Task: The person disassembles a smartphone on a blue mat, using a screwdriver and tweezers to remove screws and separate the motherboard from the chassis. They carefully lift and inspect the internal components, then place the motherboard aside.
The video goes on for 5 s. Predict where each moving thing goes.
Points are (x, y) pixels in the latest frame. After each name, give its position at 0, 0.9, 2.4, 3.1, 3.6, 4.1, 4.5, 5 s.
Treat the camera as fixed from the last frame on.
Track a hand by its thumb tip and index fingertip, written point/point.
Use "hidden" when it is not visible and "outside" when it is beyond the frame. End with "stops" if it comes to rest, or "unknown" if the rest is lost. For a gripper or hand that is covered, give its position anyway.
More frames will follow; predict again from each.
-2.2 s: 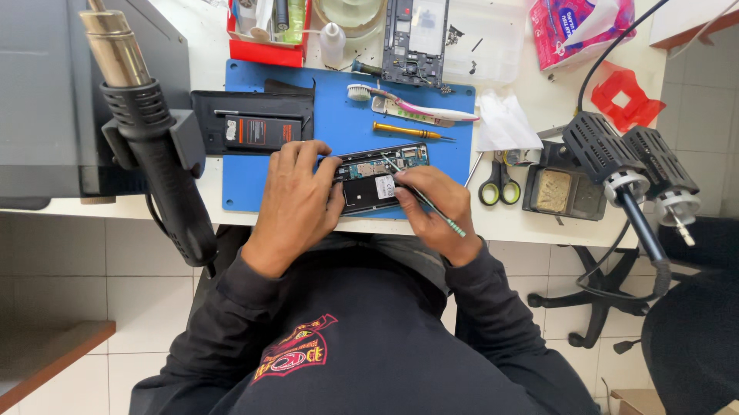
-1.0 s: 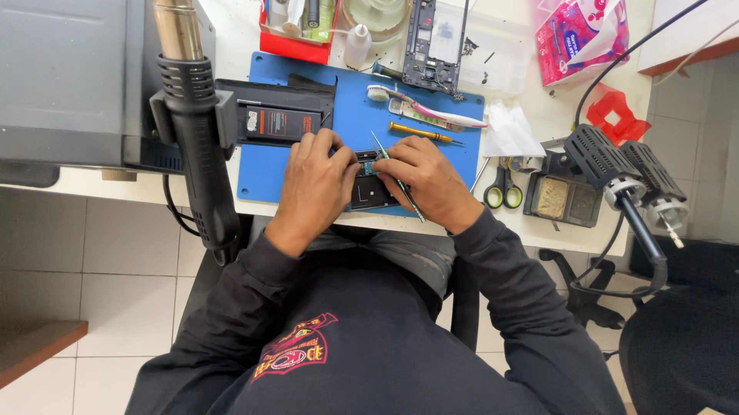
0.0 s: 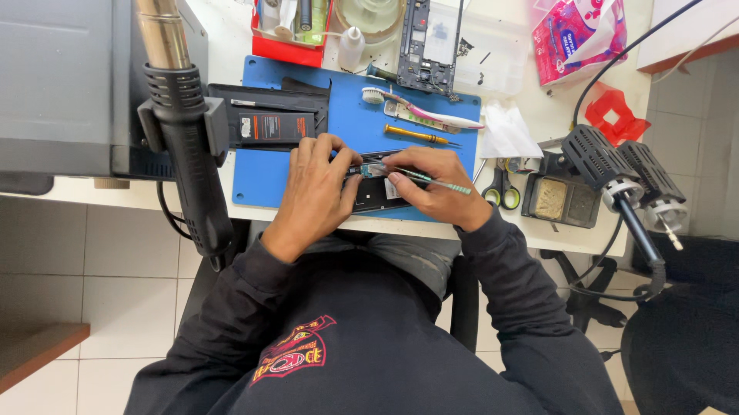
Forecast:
opened black smartphone chassis: (374, 184) (378, 181) (378, 182) (378, 181) (384, 183) (388, 173) (394, 156) (401, 148)
blue L-shaped motherboard: (379, 169) (379, 169) (379, 169) (379, 169) (393, 171) (392, 159) (405, 138) (416, 123)
green patterned metal tweezers: (425, 179) (418, 193) (421, 189) (435, 186) (430, 177) (427, 181) (428, 188) (424, 183)
left hand: (357, 177)/(356, 167) (362, 176)/(361, 168) (357, 178)/(360, 168) (355, 177)/(352, 166) (365, 186)/(368, 160) (365, 165)/(375, 148) (370, 165)/(376, 144) (380, 168)/(389, 146)
right hand: (393, 171)/(384, 166) (389, 184)/(382, 181) (391, 187)/(382, 180) (405, 181)/(396, 171) (413, 158)/(402, 140) (396, 171)/(398, 142) (402, 161)/(396, 137) (390, 158)/(398, 130)

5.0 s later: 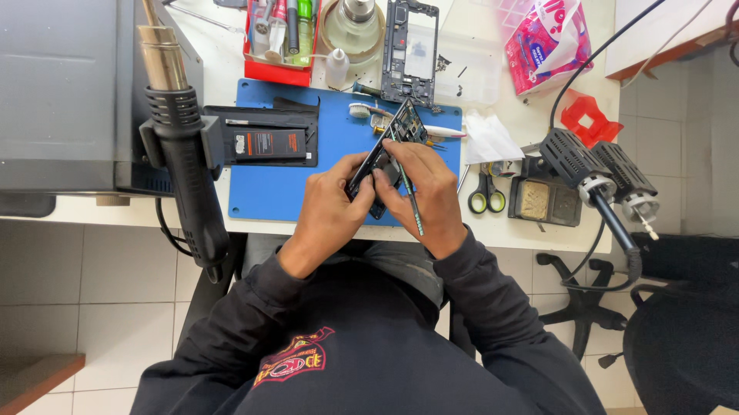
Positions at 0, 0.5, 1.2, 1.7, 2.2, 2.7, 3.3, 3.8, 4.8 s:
opened black smartphone chassis: (387, 159) (394, 156) (392, 153) (393, 150) (394, 150) (396, 146) (394, 152) (381, 176) (379, 182)
blue L-shaped motherboard: (398, 135) (405, 133) (404, 131) (406, 130) (405, 130) (407, 127) (409, 132) (394, 157) (397, 166)
green patterned metal tweezers: (410, 190) (408, 192) (401, 192) (396, 195) (395, 196) (398, 192) (395, 191) (425, 175) (430, 182)
left hand: (368, 179)/(376, 158) (373, 181)/(378, 155) (371, 172)/(381, 149) (372, 171)/(383, 151) (373, 173)/(385, 153) (378, 165)/(384, 153) (371, 162)/(382, 150) (345, 166)/(362, 156) (362, 178)/(359, 170)
right hand: (378, 169)/(383, 142) (383, 169)/(384, 144) (382, 166)/(383, 144) (385, 168)/(380, 147) (386, 167)/(382, 150) (387, 162)/(383, 147) (381, 164)/(383, 146) (399, 175)/(418, 129) (405, 190)/(426, 139)

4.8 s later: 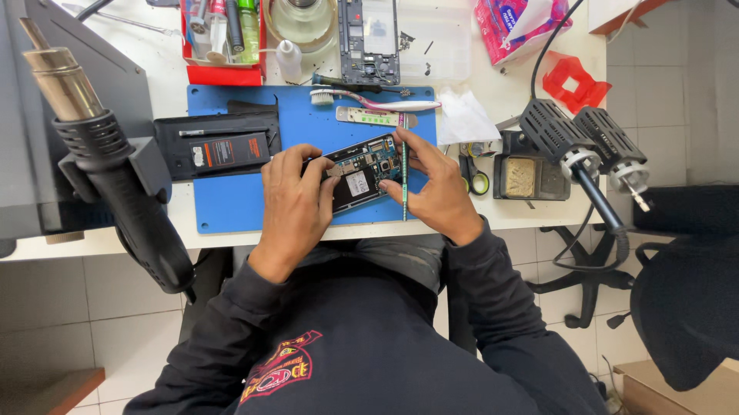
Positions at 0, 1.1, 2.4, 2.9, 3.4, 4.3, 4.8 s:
blue L-shaped motherboard: (368, 159) (364, 161) (360, 166) stops
green patterned metal tweezers: (405, 173) (403, 173) (403, 172) (423, 172) (419, 174) (389, 185) (389, 183)
right hand: (380, 184)/(396, 128) (384, 176)/(393, 128) (410, 148)/(404, 136) (414, 141)/(408, 131) (392, 154)/(387, 146) (374, 156)/(370, 156) (374, 152)/(375, 158)

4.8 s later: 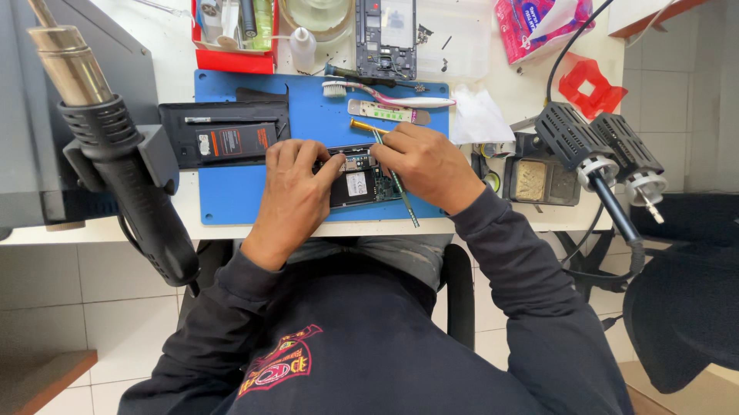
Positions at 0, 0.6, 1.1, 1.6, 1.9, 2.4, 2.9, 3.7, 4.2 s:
blue L-shaped motherboard: (364, 163) (367, 162) (367, 162) (369, 164) (369, 164) (369, 158) (360, 134) (354, 133) (354, 132)
green patterned metal tweezers: (397, 181) (405, 173) (410, 167) (412, 165) (417, 161) (424, 163) (435, 157) stops
left hand: (335, 168)/(339, 160) (336, 169)/(338, 143) (337, 170)/(339, 143) (336, 172)/(335, 141) (334, 174)/(334, 145) (328, 159)/(334, 147) (307, 140)/(319, 141) (289, 133)/(301, 123) (288, 130)/(300, 119)
right hand: (383, 148)/(384, 154) (379, 148)/(377, 141) (381, 143)/(379, 136) (384, 141)/(379, 134) (386, 137)/(382, 133) (390, 138)/(390, 134) (386, 141)/(382, 123) (384, 140)/(386, 137) (388, 138)/(385, 135)

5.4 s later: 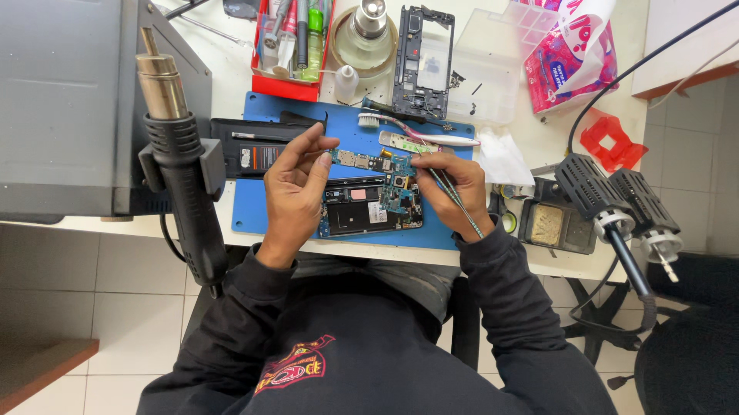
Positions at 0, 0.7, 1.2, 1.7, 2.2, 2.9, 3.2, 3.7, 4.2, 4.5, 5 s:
opened black smartphone chassis: (368, 206) (368, 206) (368, 206) (368, 206) (368, 206) (361, 208) (364, 205) (362, 206) (365, 207) (364, 201) (378, 179)
blue L-shaped motherboard: (383, 168) (384, 164) (392, 168) (368, 157) (360, 153) (293, 134) (281, 136) stops
green patterned metal tweezers: (454, 197) (454, 193) (464, 187) (421, 201) (402, 207) (347, 179) (334, 180) (387, 183) (399, 212) (404, 211) (412, 202)
left hand: (327, 157)/(321, 125) (327, 158)/(322, 126) (365, 181)/(363, 153) (326, 162)/(329, 145) (316, 160)/(315, 138) (347, 207)/(349, 205) (344, 205)/(342, 206) (336, 201)/(341, 193) (315, 191)/(324, 171) (311, 189)/(318, 166) (336, 182)/(329, 148)
right hand: (417, 172)/(414, 162) (414, 171)/(411, 160) (427, 162)/(426, 151) (382, 193)/(391, 155) (368, 190)/(373, 163) (321, 166)/(320, 155) (309, 169)/(309, 155) (353, 174)/(356, 156) (376, 239)/(376, 177) (377, 228)/(380, 175) (375, 213)/(404, 156)

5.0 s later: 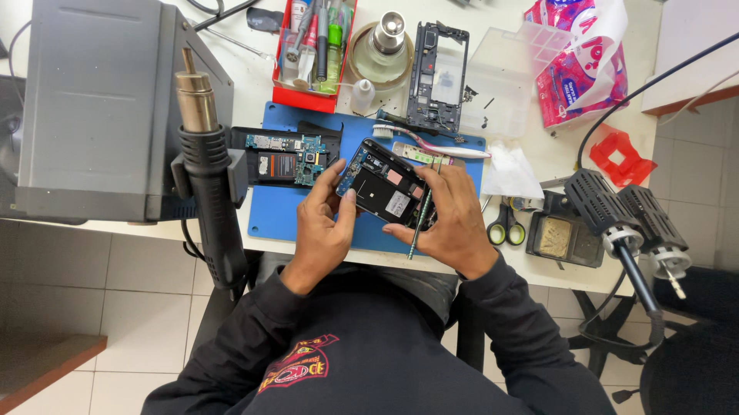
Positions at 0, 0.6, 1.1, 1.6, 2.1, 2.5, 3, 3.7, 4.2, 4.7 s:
opened black smartphone chassis: (389, 189) (387, 207) (388, 203) (388, 202) (390, 200) (405, 197) (415, 202) (441, 205) (436, 205) (411, 207)
green patterned metal tweezers: (423, 213) (402, 207) (409, 211) (406, 208) (417, 206) (443, 211) (484, 208) (520, 175) (516, 186) (482, 205)
left hand: (350, 192)/(344, 159) (353, 182)/(358, 162) (352, 178)/(357, 160) (354, 178)/(358, 160) (358, 176)/(362, 158) (374, 171)/(379, 154) (389, 175)/(395, 156) (420, 177)/(424, 158) (409, 166)/(414, 147) (387, 164)/(395, 147)
right hand: (386, 223)/(416, 169) (380, 178)/(377, 164) (379, 193)/(381, 179) (377, 189)/(378, 181) (389, 184)/(387, 178) (411, 186)/(415, 180) (460, 170)/(463, 165) (509, 140)/(512, 143) (490, 149)/(499, 148) (448, 176)/(452, 162)

